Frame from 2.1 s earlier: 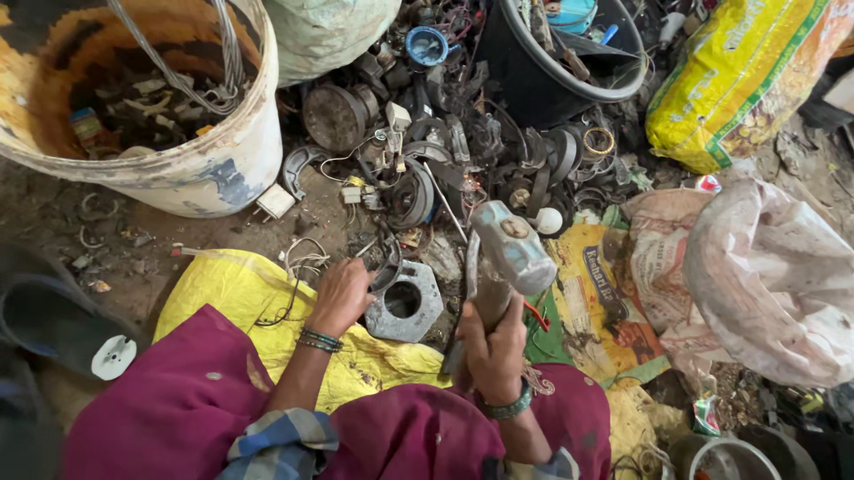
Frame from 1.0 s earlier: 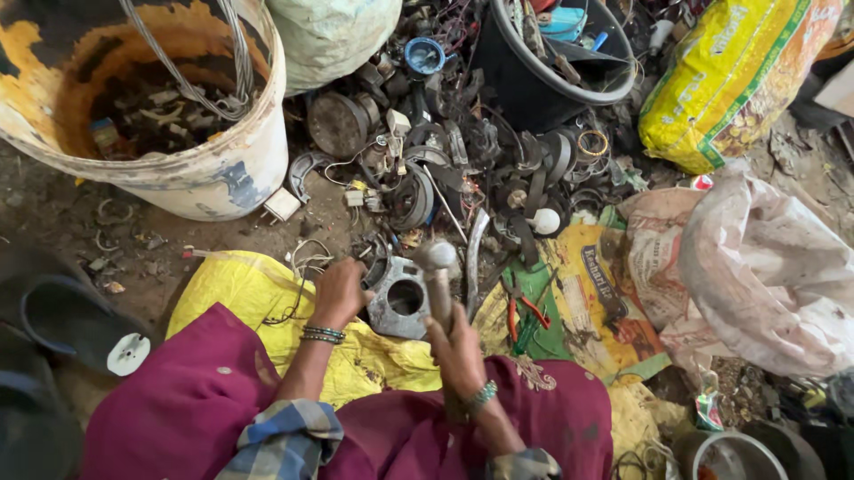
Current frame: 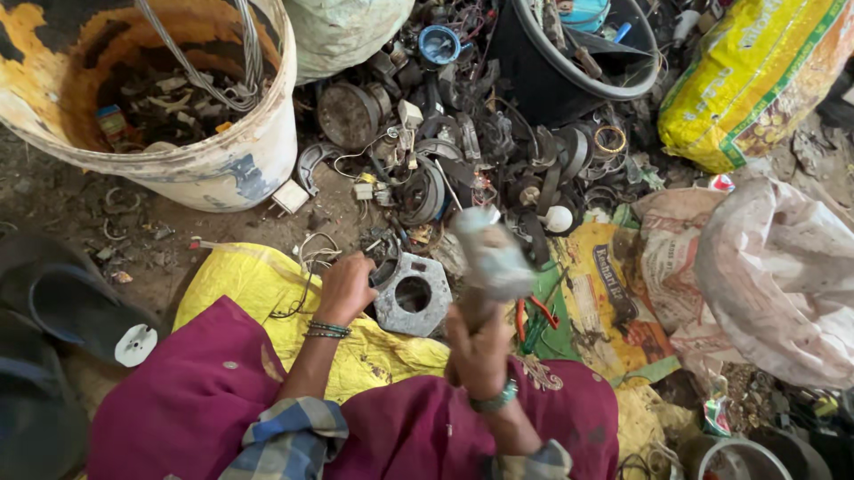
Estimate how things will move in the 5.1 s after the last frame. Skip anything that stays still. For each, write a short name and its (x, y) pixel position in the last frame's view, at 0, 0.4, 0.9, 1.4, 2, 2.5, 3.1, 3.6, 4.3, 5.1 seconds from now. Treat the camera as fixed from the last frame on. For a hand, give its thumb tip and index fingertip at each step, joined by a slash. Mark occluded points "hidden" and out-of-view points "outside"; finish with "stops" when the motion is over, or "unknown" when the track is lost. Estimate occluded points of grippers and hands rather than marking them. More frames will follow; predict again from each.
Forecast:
hammer with wooden handle: (483, 293) (470, 286) (433, 299) (440, 301) (503, 304) (455, 311) (455, 311) (454, 312) (444, 301) (424, 313)
curved dark metal scrap piece: (383, 259) (387, 258) (372, 253) (385, 258) (387, 258) (381, 256) (387, 284) (378, 277) (377, 279) (362, 280)
left hand: (371, 289)/(370, 274) (372, 289)/(372, 274) (368, 283)/(359, 268) (375, 287)/(372, 273) (378, 291)/(374, 274) (382, 288)/(374, 269) (369, 245)/(365, 270) (365, 240)/(347, 244) (368, 243)/(355, 239) (360, 241)/(348, 241)
right hand: (449, 312)/(465, 299) (458, 318)/(468, 312) (423, 325)/(439, 312) (426, 322)/(444, 308) (461, 317)/(471, 315) (444, 333)/(449, 335) (445, 332)/(449, 334) (443, 333)/(450, 335) (427, 331)/(441, 319) (420, 345)/(435, 331)

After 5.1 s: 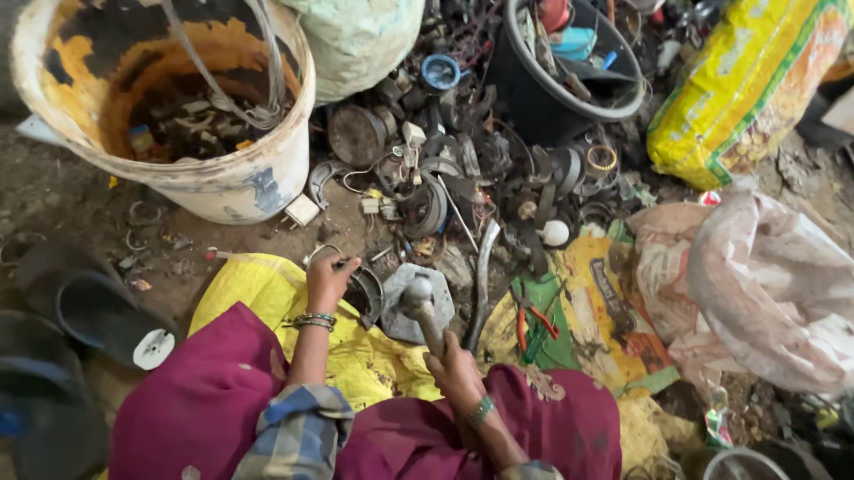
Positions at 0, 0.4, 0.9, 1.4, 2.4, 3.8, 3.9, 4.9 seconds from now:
hammer with wooden handle: (428, 321) (473, 304) (474, 304) (435, 322) (439, 326) (419, 319) (434, 316) (479, 307)
left hand: (367, 252)/(355, 252) (373, 256)/(363, 255) (371, 257)/(361, 261) (367, 252)/(360, 255) (365, 250)/(362, 251) (376, 258)/(371, 262) (376, 259)/(370, 262) (383, 266)/(378, 264)
right hand: (425, 351)/(439, 339) (448, 334)/(463, 319) (455, 338)/(469, 321) (431, 362)/(446, 344) (431, 350)/(444, 341) (417, 341)/(434, 327) (425, 343)/(439, 331) (454, 338)/(466, 323)

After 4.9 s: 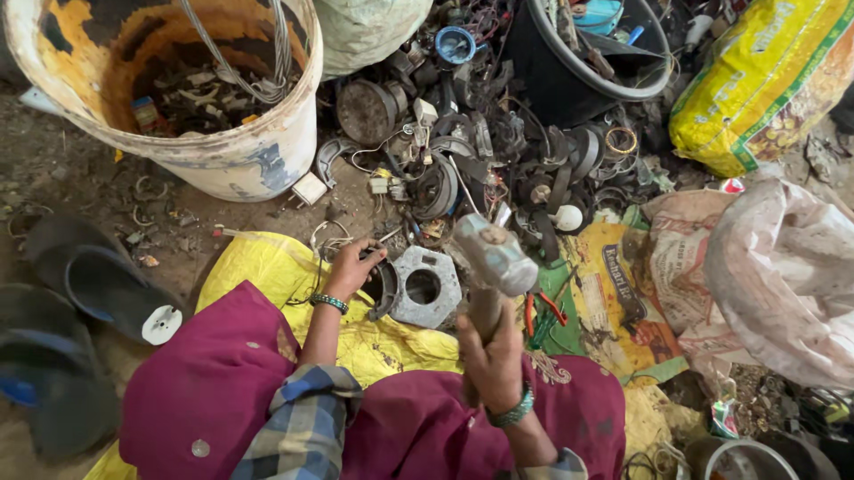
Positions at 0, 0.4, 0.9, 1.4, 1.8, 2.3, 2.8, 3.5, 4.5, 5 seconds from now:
hammer with wooden handle: (488, 293) (452, 313) (563, 298) (557, 320) (574, 331) stops
curved dark metal scrap piece: (384, 280) (380, 279) (380, 278) (401, 247) (407, 248) (405, 267) (412, 266) (424, 263) (419, 260) (427, 266)
long curved machete: (502, 216) (502, 216) (502, 216) (502, 216) (502, 216) (496, 280) (497, 277) (535, 283) (464, 280) (531, 264)
left hand: (391, 247)/(386, 245) (388, 245)/(380, 242) (394, 251)/(375, 243) (394, 236)/(384, 231) (404, 250)/(397, 232) (399, 286)/(391, 255) (409, 278)/(404, 255) (416, 279)/(417, 251) stops
right hand: (461, 322)/(474, 308) (448, 334)/(449, 333) (550, 292)/(545, 292) (557, 293)/(559, 298) (537, 308)/(538, 300) (478, 325)/(488, 326) (469, 317)/(491, 304) (485, 328)/(486, 323) (467, 341)/(475, 321) (490, 339)/(497, 325)

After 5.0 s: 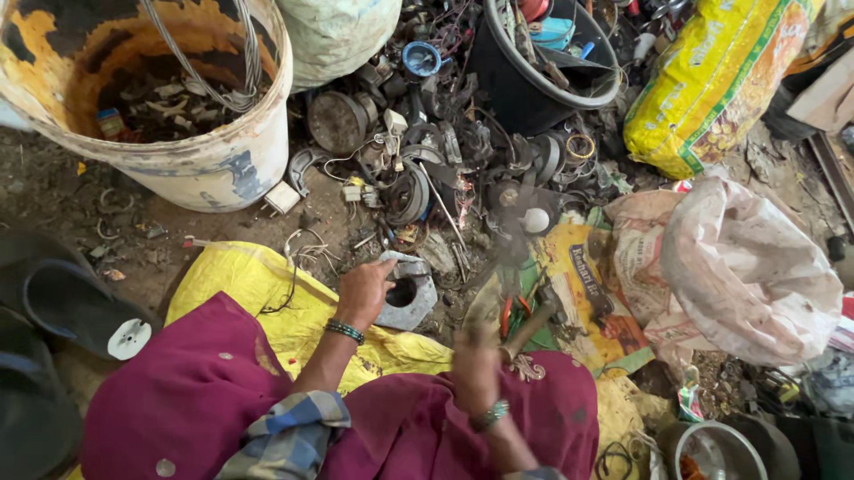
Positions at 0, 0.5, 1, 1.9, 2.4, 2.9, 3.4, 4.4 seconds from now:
curved dark metal scrap piece: (402, 269) (400, 269) (400, 266) (399, 276) (401, 276) (401, 273) (399, 276) (407, 293)
long curved machete: (500, 260) (705, 360) (614, 248) (430, 286) (655, 328) (674, 282) (542, 246) (438, 298)
left hand: (393, 282)/(394, 259) (391, 284)/(393, 262) (391, 283)/(390, 263) (390, 289)/(393, 269) (388, 287)/(392, 270) (387, 284)/(392, 268) (383, 285)/(389, 275) (389, 299)/(392, 294)
right hand: (466, 336)/(472, 322) (530, 334)/(534, 320) (519, 323)/(518, 317) (438, 344)/(448, 336) (499, 333)/(496, 335) (523, 324)/(525, 316) (498, 332)/(505, 322) (443, 371)/(467, 353)

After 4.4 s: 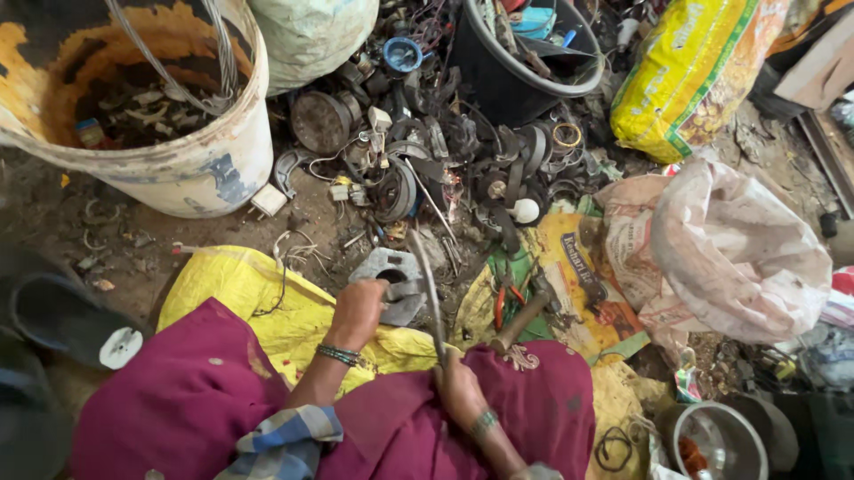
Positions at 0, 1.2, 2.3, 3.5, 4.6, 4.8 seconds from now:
long curved machete: (431, 293) (442, 285) (439, 277) (423, 275) (438, 275) (461, 247)
right hand: (439, 365)/(462, 345) (453, 344)/(459, 337) (447, 336)/(457, 325) (439, 333)/(449, 324) (453, 333)/(460, 322) (458, 332)/(469, 319)

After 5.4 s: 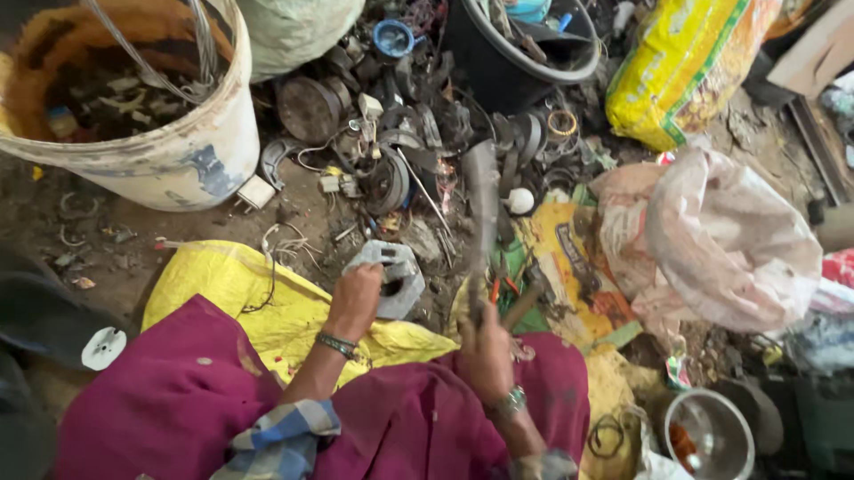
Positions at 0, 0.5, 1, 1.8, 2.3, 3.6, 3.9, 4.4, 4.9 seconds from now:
curved dark metal scrap piece: (394, 271) (394, 275) (388, 272) (391, 275) (389, 271) (378, 252) stops
long curved machete: (482, 233) (443, 255) (435, 271) (530, 229) (450, 255) (637, 290) (469, 242) (439, 247) (453, 232)
left hand: (376, 277)/(377, 277) (377, 281)/(379, 281) (375, 282)/(376, 281) (371, 281)/(375, 280) (367, 279)/(372, 276) (373, 268)/(370, 246) stops
right hand: (470, 325)/(479, 312) (448, 335)/(461, 311) (447, 333)/(451, 320) (493, 310)/(502, 297) (445, 331)/(458, 316) (471, 308)/(479, 294) (462, 314)/(470, 300) (436, 313)/(448, 303) (446, 308)/(461, 295)

